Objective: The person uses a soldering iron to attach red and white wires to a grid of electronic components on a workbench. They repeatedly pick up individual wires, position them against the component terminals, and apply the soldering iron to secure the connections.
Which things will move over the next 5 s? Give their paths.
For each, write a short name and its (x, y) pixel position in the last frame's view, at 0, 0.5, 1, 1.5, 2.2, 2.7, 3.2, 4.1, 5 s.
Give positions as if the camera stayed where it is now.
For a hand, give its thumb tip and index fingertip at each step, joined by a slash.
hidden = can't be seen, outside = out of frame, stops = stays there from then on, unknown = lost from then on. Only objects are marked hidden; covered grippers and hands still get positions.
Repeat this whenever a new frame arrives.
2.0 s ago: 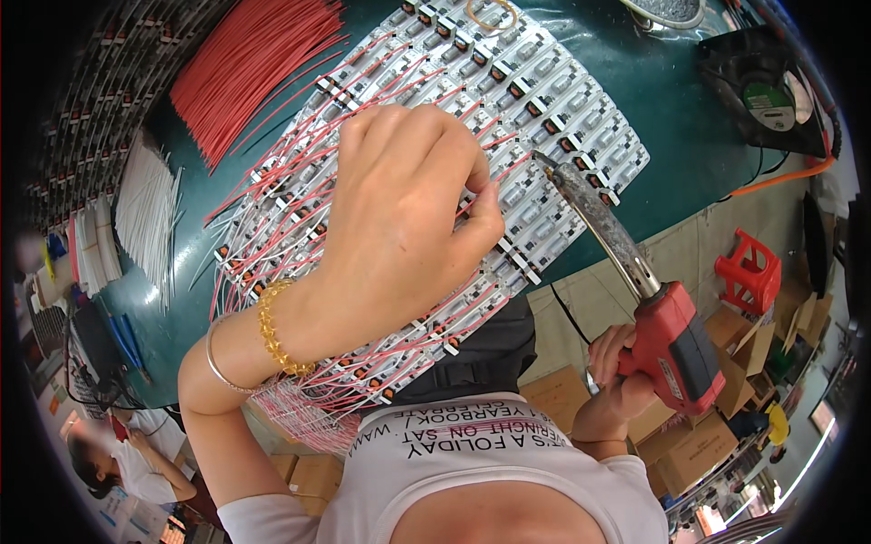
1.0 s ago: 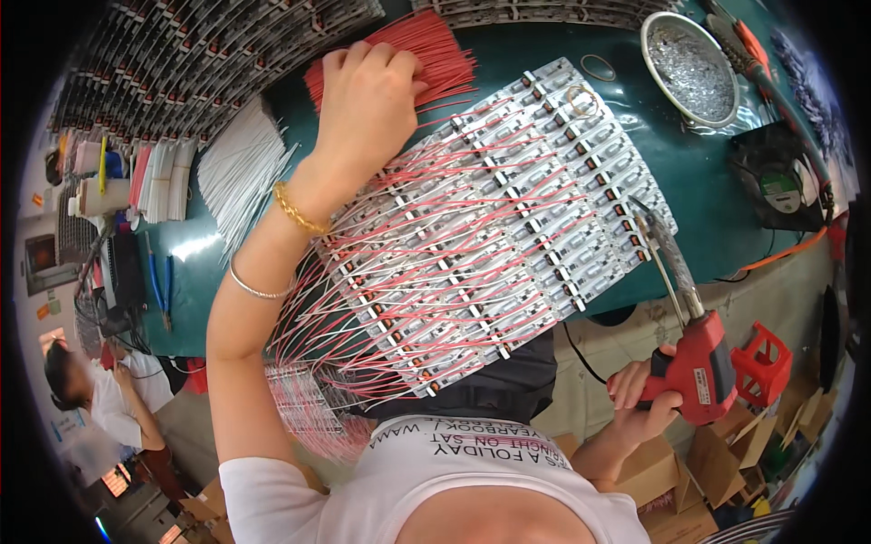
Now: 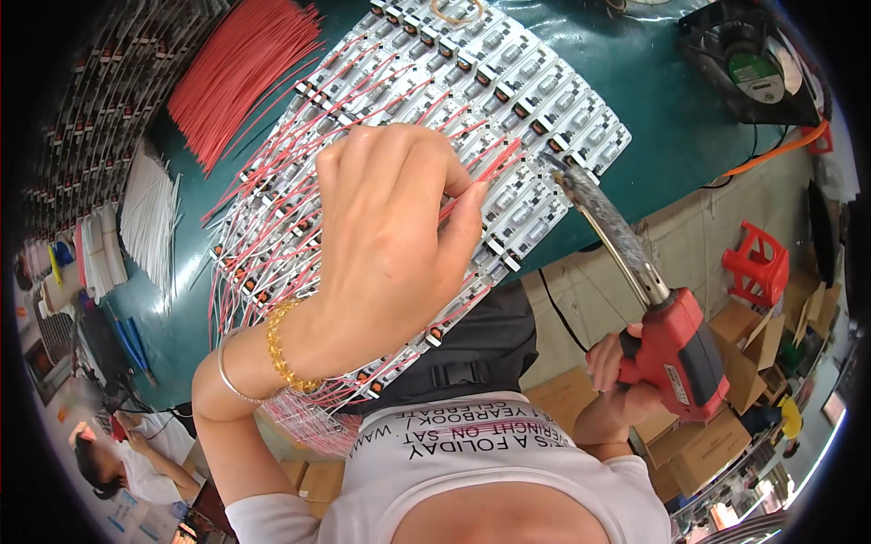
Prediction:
red soldering gun: (670, 333) (669, 330) (689, 332) (673, 342) (672, 336) (677, 339) (686, 347) (677, 354) (670, 358)
small bunch of red wires: (479, 180) (478, 171) (476, 161) (504, 197) (514, 192) (515, 191) (512, 202) (519, 208) (534, 215)
right hand: (651, 410)/(628, 308) (649, 404)/(624, 312) (668, 405)/(641, 306) (656, 416)/(635, 320) (648, 407)/(629, 318) (651, 408)/(636, 312) (661, 416)/(643, 319) (654, 424)/(637, 324) (651, 410)/(633, 343)

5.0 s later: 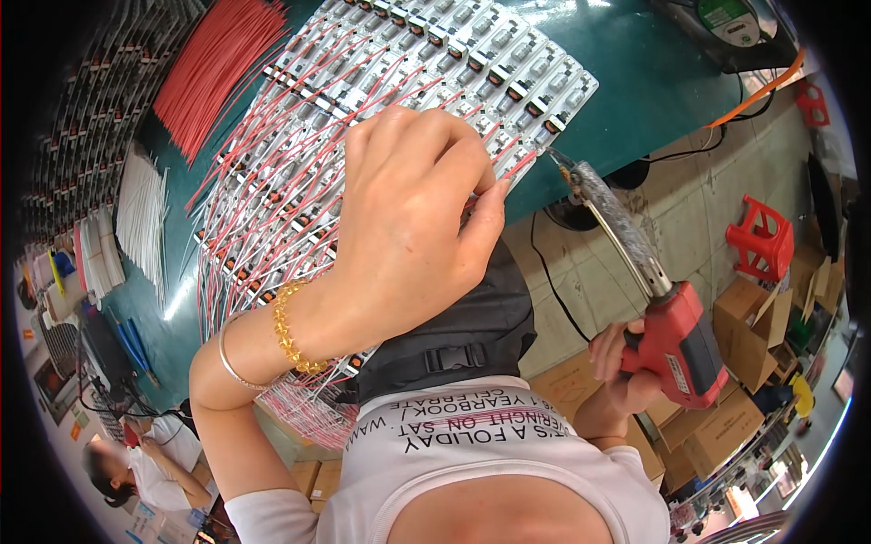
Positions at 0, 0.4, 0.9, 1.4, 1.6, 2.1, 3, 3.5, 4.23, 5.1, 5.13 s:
red soldering gun: (672, 326) (683, 322) (705, 267) (762, 248) (788, 249) (755, 224) (793, 190) (675, 35) (582, 17) (604, 43) (604, 45)
small bunch of white wires: hidden hidden hidden (168, 212) (165, 204) (127, 216) (216, 108) (243, 84) (265, 92) stops
right hand: (655, 383)/(632, 313) (662, 396)/(642, 295) (685, 350)/(655, 252) (710, 345)/(719, 199) (726, 353)/(741, 190) (717, 317)/(704, 183) (736, 306)/(733, 143) (698, 153)/(610, 76) (596, 85)/(572, 75) (619, 121)/(588, 99) (616, 120)/(588, 102)

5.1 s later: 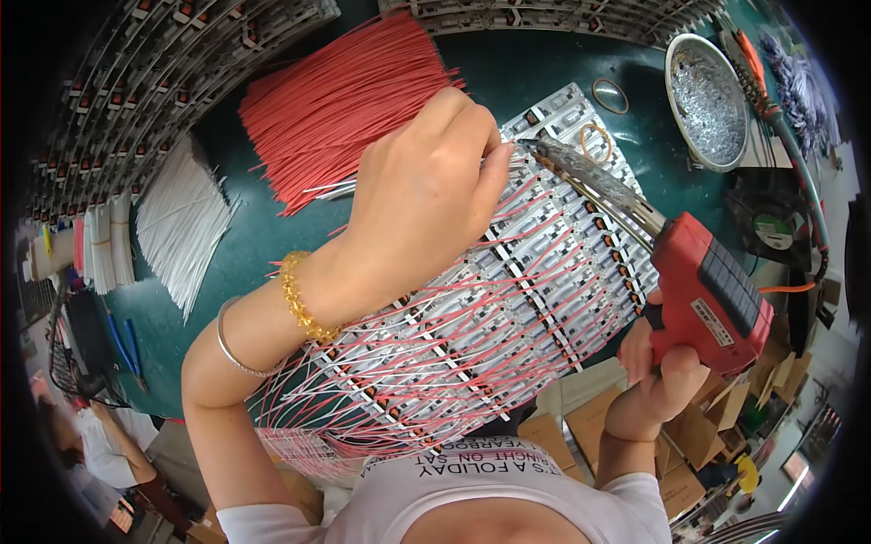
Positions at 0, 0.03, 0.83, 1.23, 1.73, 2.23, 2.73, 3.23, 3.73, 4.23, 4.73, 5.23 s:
red soldering gun: (697, 272) (696, 272) (707, 289) (699, 294) (699, 291) (700, 300) (709, 309) (692, 311) (695, 311) (696, 316) (698, 333) (692, 331)
small bunch of white wires: (401, 169) (401, 169) (405, 166) (413, 178) (411, 177) (417, 173) (426, 183) (426, 196) (431, 193) (429, 191) (428, 231) (435, 235)
left hand: (493, 152)/(477, 150) (494, 151)/(478, 150) (497, 148)/(480, 148) (504, 170)/(494, 164) (511, 170)/(502, 164) (508, 167)/(500, 163) (512, 176)/(505, 167) (510, 187)/(503, 181) (509, 184)/(503, 181) (507, 186)/(501, 178) (527, 202)/(517, 199) (527, 203)/(519, 200)
right hand: (691, 356)/(661, 286) (690, 353)/(660, 287) (693, 374)/(664, 286) (693, 370)/(659, 296) (692, 372)/(658, 305) (684, 379)/(659, 302) (695, 389)/(666, 302) (674, 388)/(652, 321) (678, 390)/(654, 310) (679, 393)/(654, 311) (687, 406)/(653, 327) (675, 408)/(649, 329)

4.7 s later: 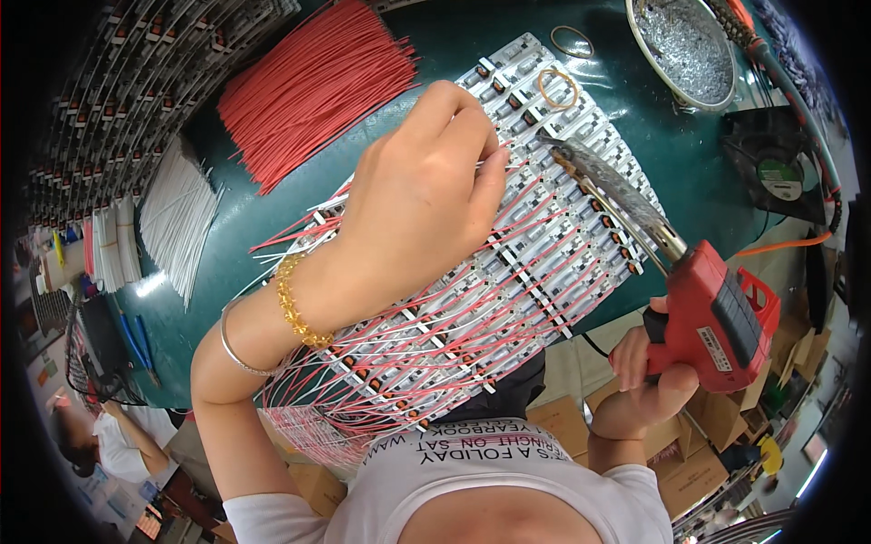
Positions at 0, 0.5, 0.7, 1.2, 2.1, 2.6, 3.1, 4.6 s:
red soldering gun: (705, 292) (698, 290) (706, 292) (700, 289) (707, 316) (685, 314) (702, 319) (709, 333)
small bunch of white wires: (395, 194) (402, 198) (402, 198) (405, 195) (399, 203) (418, 210) (412, 208) hidden
left hand: (494, 156)/(482, 153) (494, 158)/(483, 154) (493, 158)/(481, 155) (494, 157)/(482, 154) (490, 167)/(489, 159) (506, 174)/(502, 172) (507, 162)/(510, 145) (523, 188)/(521, 180)
right hand: (695, 376)/(656, 289) (681, 379)/(652, 292) (690, 378)/(657, 290) (681, 376)/(651, 282) (693, 390)/(657, 305) (668, 391)/(646, 317) (680, 395)/(655, 301) (683, 410)/(664, 313)

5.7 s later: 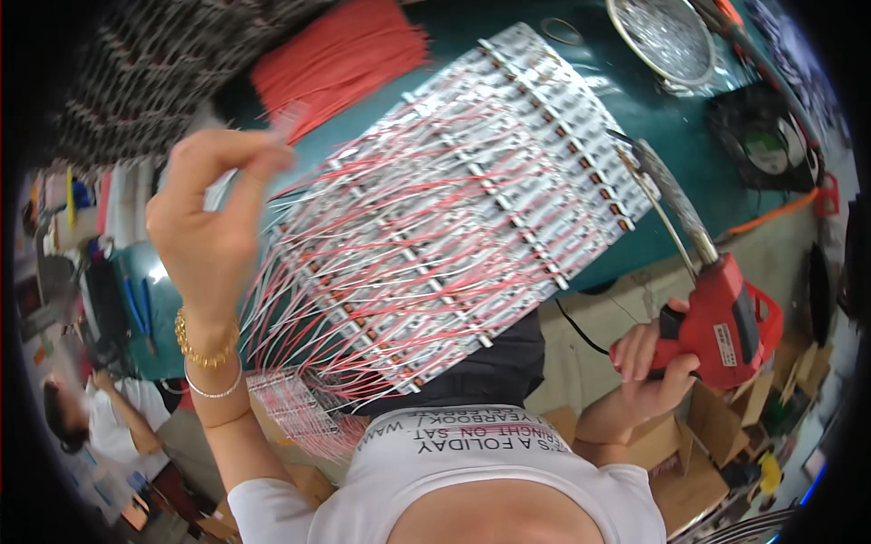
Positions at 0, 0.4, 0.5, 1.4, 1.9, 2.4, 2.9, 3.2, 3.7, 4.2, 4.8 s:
red soldering gun: (716, 305) (699, 330) (686, 323) (693, 321) (691, 326) (695, 335) (693, 343) (687, 338) (698, 344) (697, 364) (692, 358)
small bunch of white wires: (272, 136) (453, 186) (458, 186) (456, 181) (473, 199) (471, 201) (482, 215) (486, 217) (488, 213) (497, 219) (492, 223)
left hand: (278, 154)/(279, 147) (532, 171)/(512, 172) (534, 173)/(513, 176) (533, 163)/(513, 168) (545, 190)/(529, 195) (544, 187)/(528, 195) (554, 204)/(539, 202) (556, 203)/(542, 205) (556, 200)/(546, 198) (566, 210)/(557, 211) (556, 208)/(556, 211)
right hand: (697, 371)/(673, 292) (678, 411)/(653, 313) (671, 401)/(644, 309) (679, 395)/(646, 309) (675, 406)/(645, 322) (672, 407)/(650, 321) (675, 412)/(651, 332) (670, 401)/(644, 340) (674, 412)/(654, 327) (671, 432)/(657, 344) (666, 418)/(649, 343)

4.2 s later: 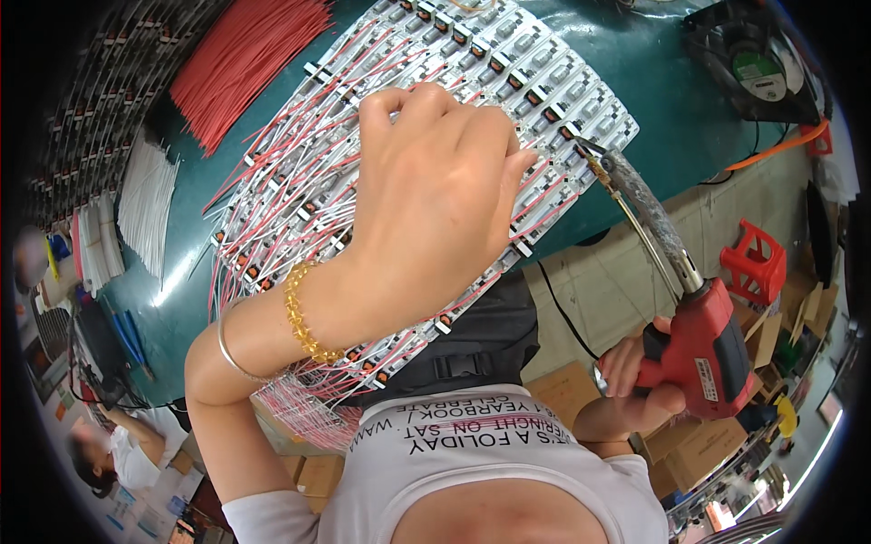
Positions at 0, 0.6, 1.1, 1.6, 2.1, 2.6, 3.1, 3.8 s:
red soldering gun: (704, 326) (697, 320) (709, 332) (688, 326) (695, 332) (701, 345) (693, 338) (723, 335)
small bunch of white wires: (433, 182) (431, 187) (450, 193) (448, 192) (452, 192) (464, 198) (469, 197) (172, 158)
left hand: (516, 158)/(504, 160) (507, 157)/(504, 160) (527, 173)/(519, 183) (533, 182)/(525, 193) (535, 180)/(524, 194) (549, 188)/(537, 201) (545, 185)/(536, 199) (196, 148)/(186, 152)
right hand: (677, 410)/(656, 303) (670, 395)/(646, 303) (682, 413)/(652, 310) (669, 400)/(645, 326) (671, 403)/(648, 310) (678, 417)/(654, 321) (668, 408)/(643, 332) (700, 401)/(681, 309)

